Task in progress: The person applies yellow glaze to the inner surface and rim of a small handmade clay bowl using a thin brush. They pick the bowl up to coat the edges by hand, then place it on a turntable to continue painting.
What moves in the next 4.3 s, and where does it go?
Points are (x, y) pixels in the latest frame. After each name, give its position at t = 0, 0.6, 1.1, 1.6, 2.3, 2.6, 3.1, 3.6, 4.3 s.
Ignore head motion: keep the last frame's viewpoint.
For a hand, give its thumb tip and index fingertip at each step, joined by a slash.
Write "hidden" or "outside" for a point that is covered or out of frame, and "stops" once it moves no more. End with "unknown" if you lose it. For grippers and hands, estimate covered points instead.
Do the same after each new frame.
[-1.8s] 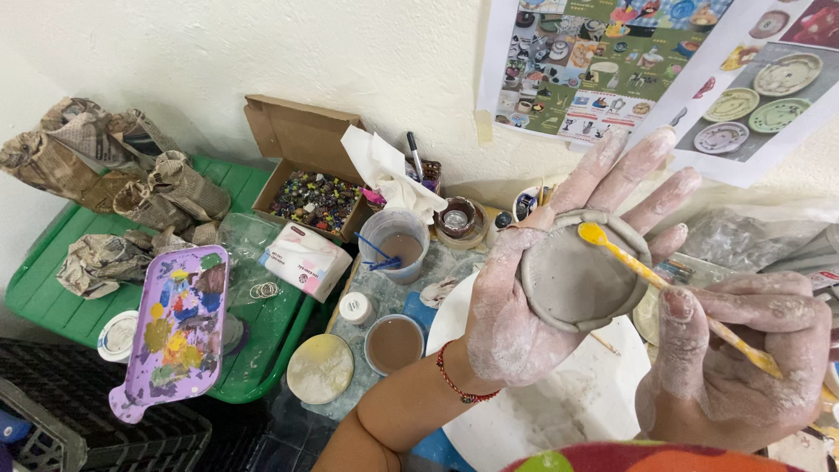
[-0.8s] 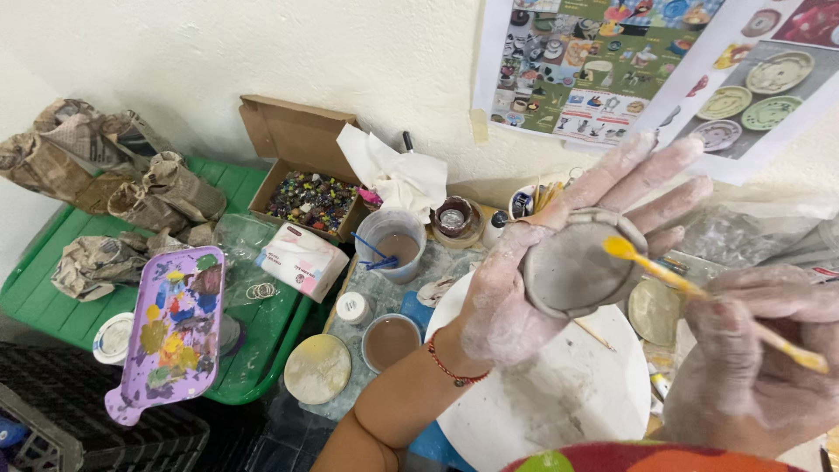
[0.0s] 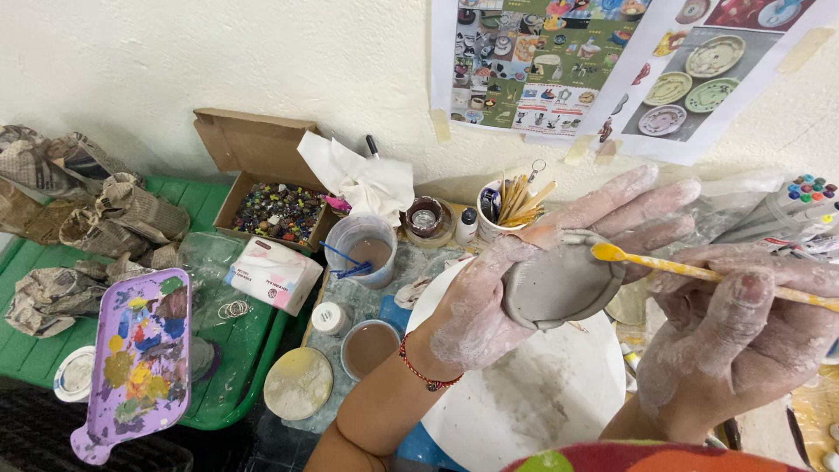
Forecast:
small gray clay bowl: (562, 279) (564, 283) (558, 279) (551, 276) (544, 264) (545, 267) (532, 260) stops
yellow spoon-tipped sculpting tool: (721, 278) (717, 291) (706, 295) (707, 293) (627, 302) (611, 291) (605, 306) (604, 294) (601, 295)
left hand: (539, 228)/(616, 203) (555, 236)/(641, 202) (515, 227)/(626, 192) (507, 221)/(622, 172) (492, 204)/(565, 139) (491, 207)/(563, 142) (476, 209)/(543, 136) (476, 214)/(544, 139) (480, 206)/(550, 128)
right hand: (745, 287)/(725, 291) (734, 292)/(741, 286) (722, 291)/(733, 287) (708, 290)/(721, 292) (615, 291)/(650, 308) (598, 281)/(626, 299) (594, 293)/(621, 307) (593, 288)/(625, 302) (593, 292)/(623, 312)

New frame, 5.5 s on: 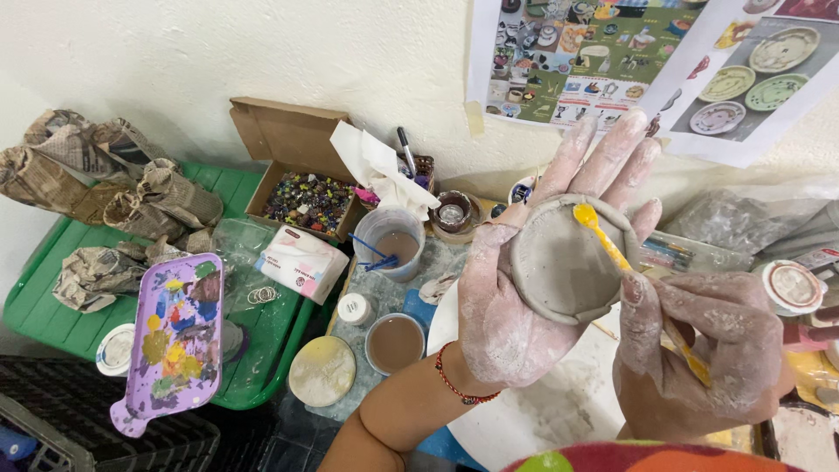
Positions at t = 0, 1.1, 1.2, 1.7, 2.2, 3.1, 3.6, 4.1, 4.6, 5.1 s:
small gray clay bowl: (573, 260) (576, 259) (574, 261) (464, 212) (399, 246) (571, 283) (641, 315) (653, 319) (661, 323) (649, 316)
yellow spoon-tipped sculpting tool: (644, 295) (644, 301) (642, 302) (690, 303) (725, 303) (822, 303) (807, 355) (806, 332) (810, 331) (834, 343)
left hand: (495, 197)/(588, 111) (508, 198)/(596, 113) (502, 197)/(594, 113) (404, 182)/(458, 115) (335, 219)/(383, 159) (502, 212)/(596, 115) (558, 232)/(683, 160) (585, 231)/(718, 172) (586, 233)/(725, 182) (581, 229)/(715, 180)
right hand: (636, 290)/(668, 313) (635, 291)/(667, 308) (634, 290)/(667, 312) (626, 301)/(642, 296) (448, 349)/(459, 343) (751, 286)/(770, 291) (799, 335)/outside (797, 321)/(833, 340) (806, 319)/(838, 338) outside

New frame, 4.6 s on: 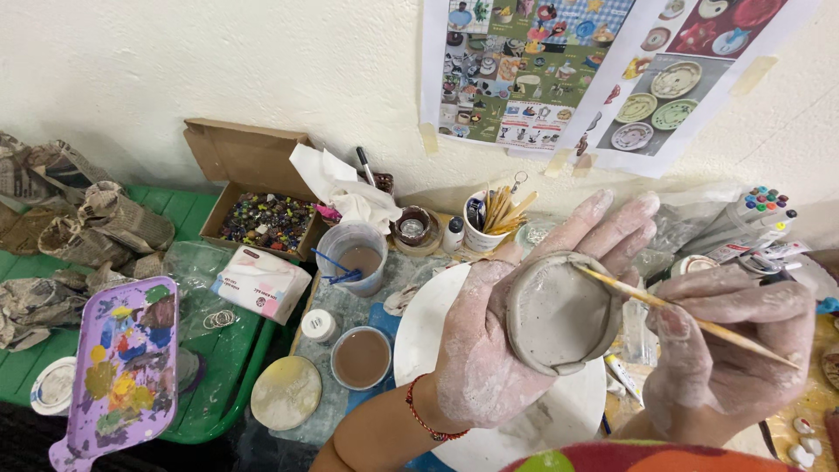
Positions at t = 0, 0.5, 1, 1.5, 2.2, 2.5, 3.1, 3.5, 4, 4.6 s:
small gray clay bowl: (564, 313) (555, 309) (520, 288) (515, 288) (518, 290) (516, 290) (510, 287) stops
yellow spoon-tipped sculpting tool: (686, 316) (702, 324) (598, 331) (549, 334) (543, 329) (539, 328) (543, 327) (538, 328) (546, 335) (538, 327)
left hand: (497, 237)/(606, 192) (494, 235)/(599, 190) (420, 257)/(506, 162) (406, 265)/(495, 165) (420, 269)/(496, 170) (418, 267)/(496, 174) (413, 266)/(486, 165) (411, 269)/(484, 167) (399, 268)/(472, 164) (411, 264)/(481, 169)
right hand: (681, 305)/(707, 320) (704, 309)/(713, 321) (597, 340)/(617, 341) (540, 335)/(563, 340) (525, 328)/(560, 334) (516, 332)/(553, 334) (529, 330)/(561, 335) (523, 328)/(555, 334) (535, 330)/(559, 342) (523, 330)/(553, 333)

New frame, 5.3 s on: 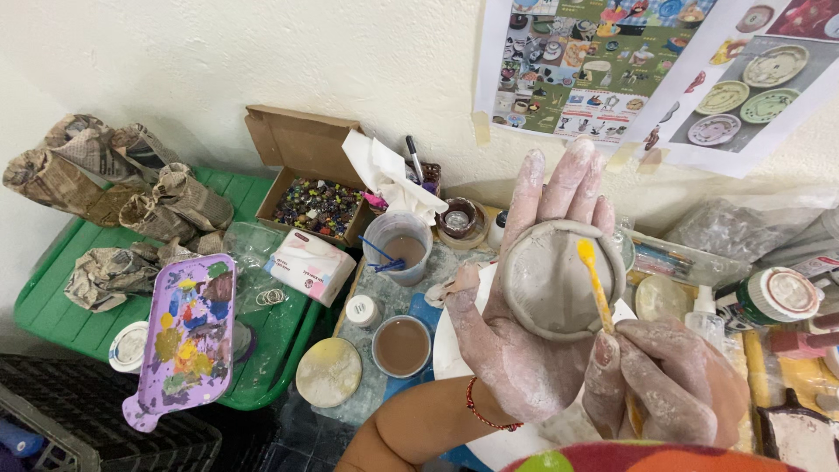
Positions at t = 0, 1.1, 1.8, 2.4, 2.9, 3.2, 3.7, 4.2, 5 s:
yellow spoon-tipped sculpting tool: (611, 336) (601, 327) (595, 324) (601, 327) (594, 327) (602, 332) (602, 325) (606, 328) (617, 338)
right hand: (593, 329)/(626, 345) (587, 328)/(621, 340) (575, 323)/(612, 335) (582, 326)/(618, 339) (573, 325)/(613, 338) (588, 329)/(622, 343) (583, 327)/(616, 336) (590, 325)/(629, 342) (598, 336)/(643, 349)

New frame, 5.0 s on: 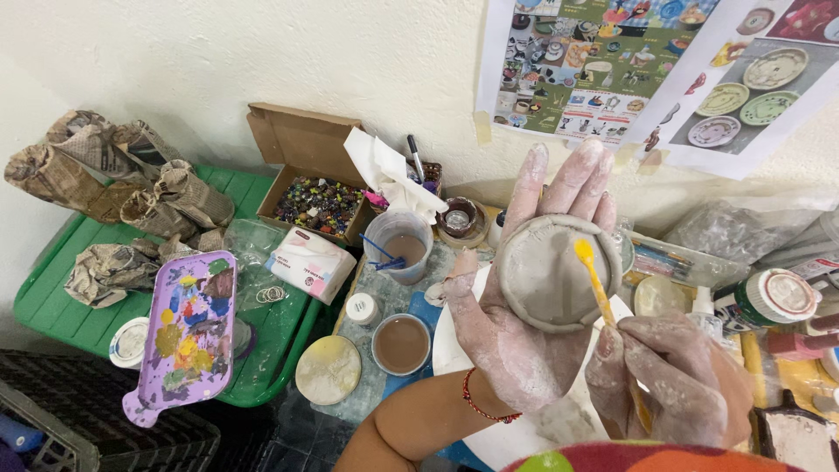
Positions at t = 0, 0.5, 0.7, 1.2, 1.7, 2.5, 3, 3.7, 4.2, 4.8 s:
small gray clay bowl: (558, 274) (557, 274) (555, 273) (551, 273) (548, 270) (374, 236) (301, 220) (475, 269) (501, 303) (510, 312)
yellow spoon-tipped sculpting tool: (615, 334) (606, 322) (604, 321) (599, 320) (610, 329) (549, 315) (424, 355) (662, 324) (628, 333) (582, 339)
right hand: (596, 333)/(641, 345) (587, 319)/(637, 338) (584, 320)/(631, 335) (582, 317)/(621, 332) (596, 323)/(638, 338) (545, 323)/(550, 308) (421, 357)/(427, 351) (673, 327)/(693, 340) (615, 320)/(630, 340) (572, 334)/(597, 342)

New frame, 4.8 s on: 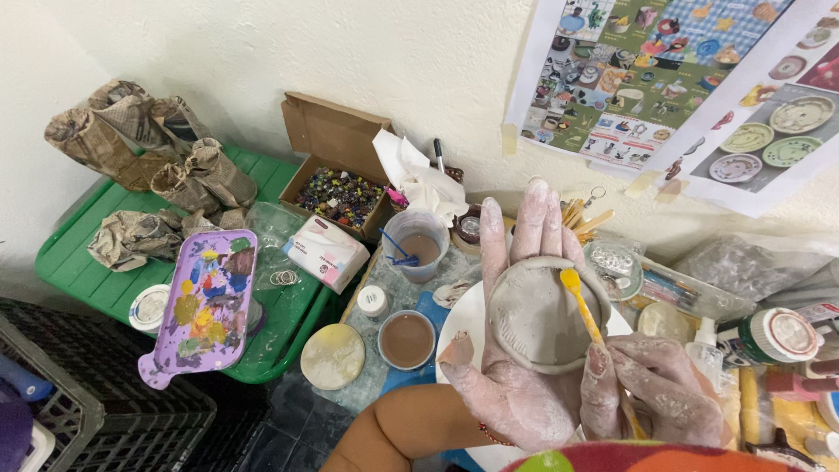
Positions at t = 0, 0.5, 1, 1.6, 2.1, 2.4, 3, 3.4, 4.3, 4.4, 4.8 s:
small gray clay bowl: (548, 315) hidden hidden (550, 309) (544, 308) (544, 311) (539, 307) (533, 312) (566, 258) (580, 257) (626, 278)
yellow spoon-tipped sculpting tool: (603, 354) (599, 351) (600, 353) (599, 351) (603, 353) (599, 352) (646, 368) (659, 348) (689, 304) (709, 295) (780, 280)
right hand: (594, 348)/(618, 359) (589, 347)/(626, 359) (597, 348)/(613, 366) (591, 344)/(610, 361) (598, 350)/(613, 367) (598, 347)/(624, 365) (642, 359)/(663, 383) (661, 343)/(654, 352) (618, 300)/(652, 305) (619, 290)/(664, 298) (658, 286)/(716, 283)

